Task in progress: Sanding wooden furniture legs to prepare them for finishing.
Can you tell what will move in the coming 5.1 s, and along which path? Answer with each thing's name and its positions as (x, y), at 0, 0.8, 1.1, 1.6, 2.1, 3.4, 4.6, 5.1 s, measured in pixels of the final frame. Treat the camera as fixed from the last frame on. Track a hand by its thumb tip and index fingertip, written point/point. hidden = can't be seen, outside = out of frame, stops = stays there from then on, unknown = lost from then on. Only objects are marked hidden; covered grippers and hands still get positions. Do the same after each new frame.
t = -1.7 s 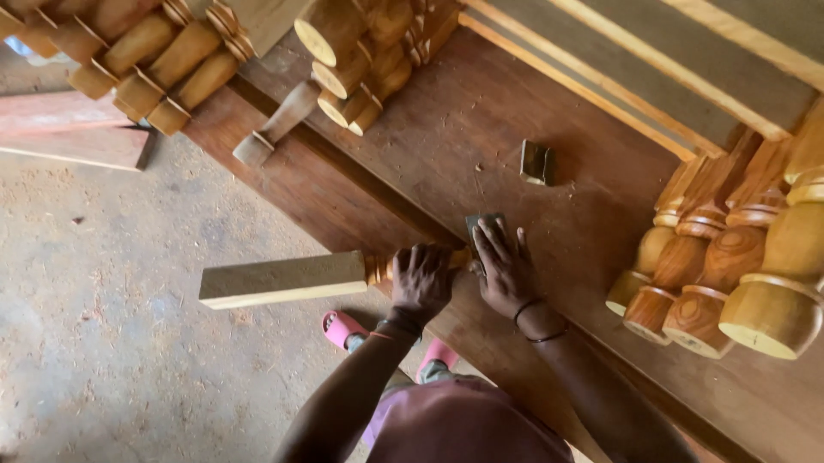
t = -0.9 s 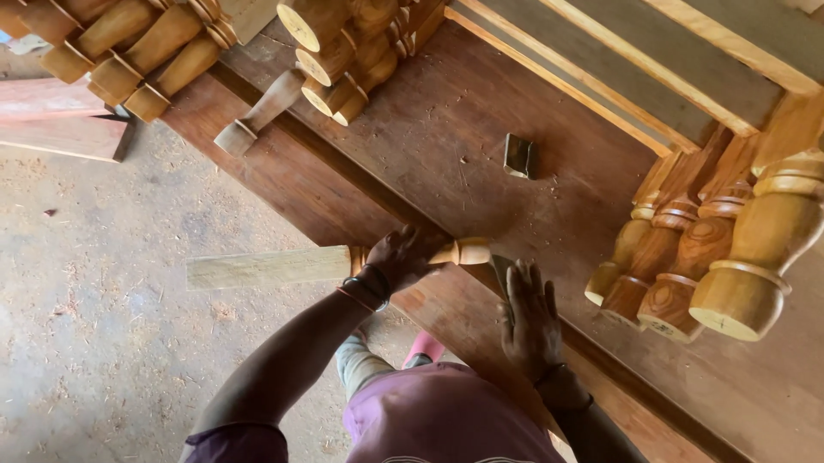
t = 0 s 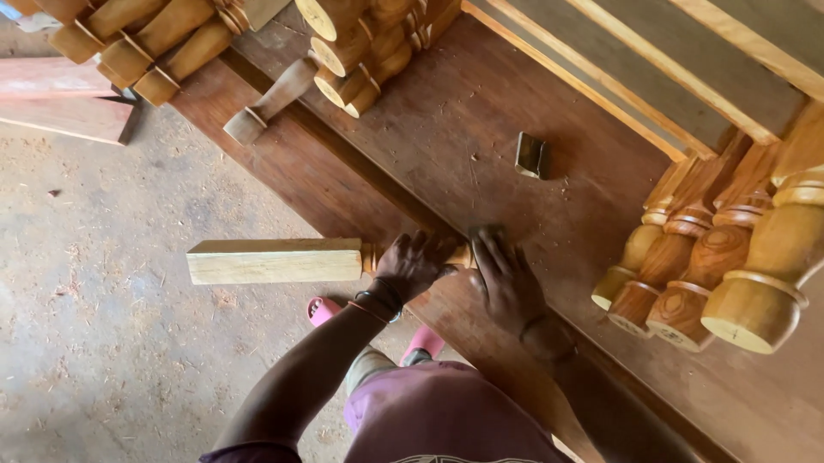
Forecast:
dark piece of sandpaper: (487, 239) (487, 243) (481, 224) (488, 249) (487, 234) (483, 221) (486, 253) (489, 241)
right hand: (474, 276)/(478, 239) (474, 275)/(476, 240) (472, 258)/(474, 221) (477, 281)/(482, 243) (472, 278)/(479, 239) (472, 253)/(475, 217) (475, 289)/(477, 251) (477, 287)/(478, 250)

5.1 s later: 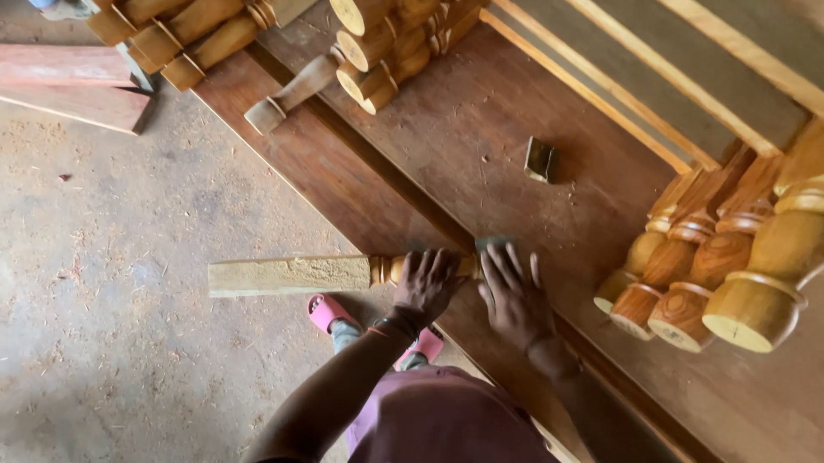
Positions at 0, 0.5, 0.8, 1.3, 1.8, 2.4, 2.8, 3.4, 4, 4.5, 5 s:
dark piece of sandpaper: (494, 250) (489, 244) (494, 245) (494, 256) (496, 292) (496, 244) (499, 249) (501, 256) (495, 269) (497, 256) (525, 295)
right hand: (482, 295)/(484, 259) (479, 275)/(481, 241) (482, 275)/(485, 245) (482, 285)/(488, 252) (490, 329)/(492, 293) (482, 280)/(487, 243) (483, 284)/(491, 248) (482, 293)/(490, 258) (478, 303)/(485, 268) (483, 298)/(485, 263) (523, 335)/(528, 298)

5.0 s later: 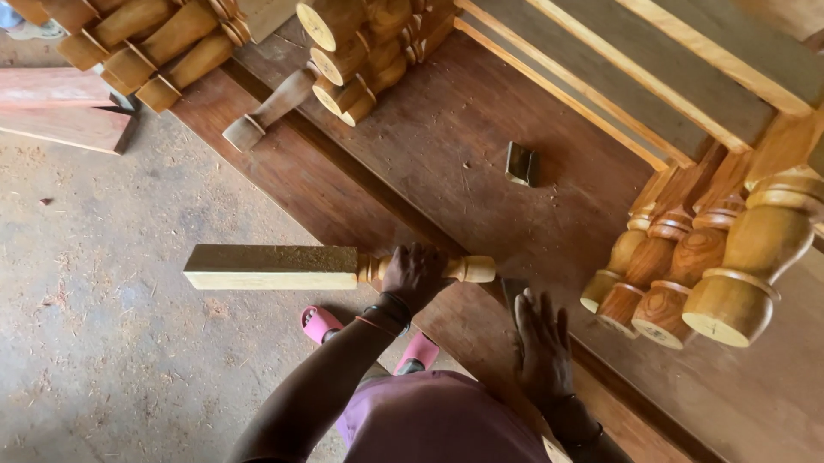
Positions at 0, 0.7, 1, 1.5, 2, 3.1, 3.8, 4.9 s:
turned wooden leg with pale square end: (342, 268) (342, 267) (343, 268) (344, 269) (343, 276) (344, 277) (342, 283) (359, 235)
dark piece of sandpaper: (515, 295) (484, 264) (482, 271) (486, 251) (482, 254) (495, 318) (482, 274) (489, 228)
left hand: (456, 280)/(443, 256) (453, 284)/(448, 256) (454, 287)/(442, 257) (457, 284)/(454, 255) (457, 287)/(446, 258) (454, 292)/(441, 265) (443, 288)/(441, 267) (431, 254)/(424, 217)
right hand: (515, 334)/(518, 297) (466, 302)/(475, 262) (469, 314)/(475, 275) (472, 286)/(477, 250) (470, 284)/(473, 249) (504, 350)/(500, 314) (484, 313)/(475, 280) (484, 255)/(484, 222)

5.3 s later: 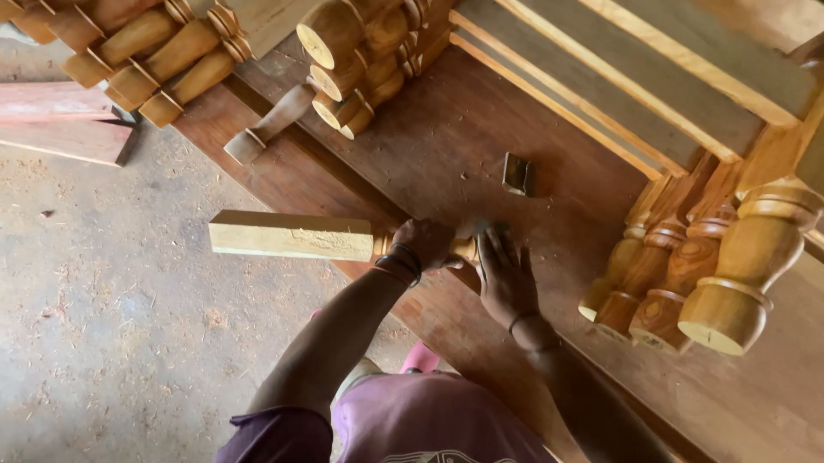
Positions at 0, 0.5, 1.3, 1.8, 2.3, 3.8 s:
dark piece of sandpaper: (489, 234) (492, 226) (492, 240) (492, 252) (486, 239) (492, 250)
right hand: (481, 265)/(483, 233) (481, 249)/(483, 221) (482, 259)/(487, 230) (481, 288)/(487, 251) (476, 266)/(482, 233) (474, 285)/(481, 252)

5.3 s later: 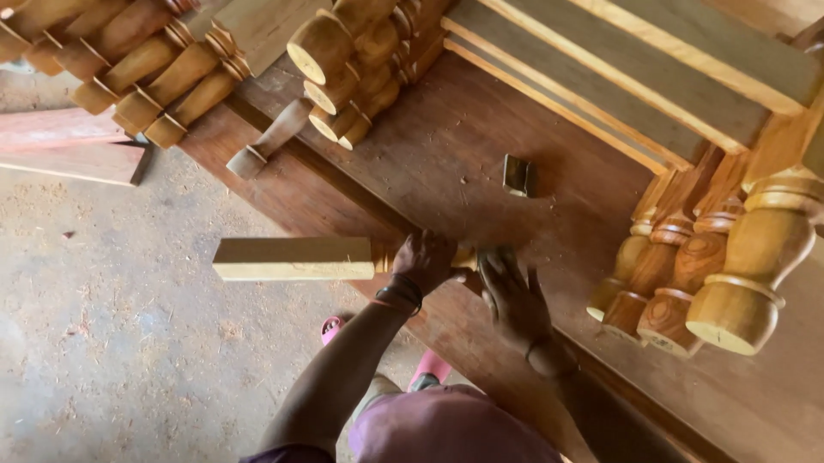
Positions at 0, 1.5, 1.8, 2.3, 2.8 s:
dark piece of sandpaper: (494, 260) (498, 262) (497, 259) (498, 255) (495, 243)
right hand: (485, 292)/(484, 256) (492, 296)/(490, 262) (492, 293)/(487, 257) (490, 288)/(488, 254) (491, 261)/(486, 231)

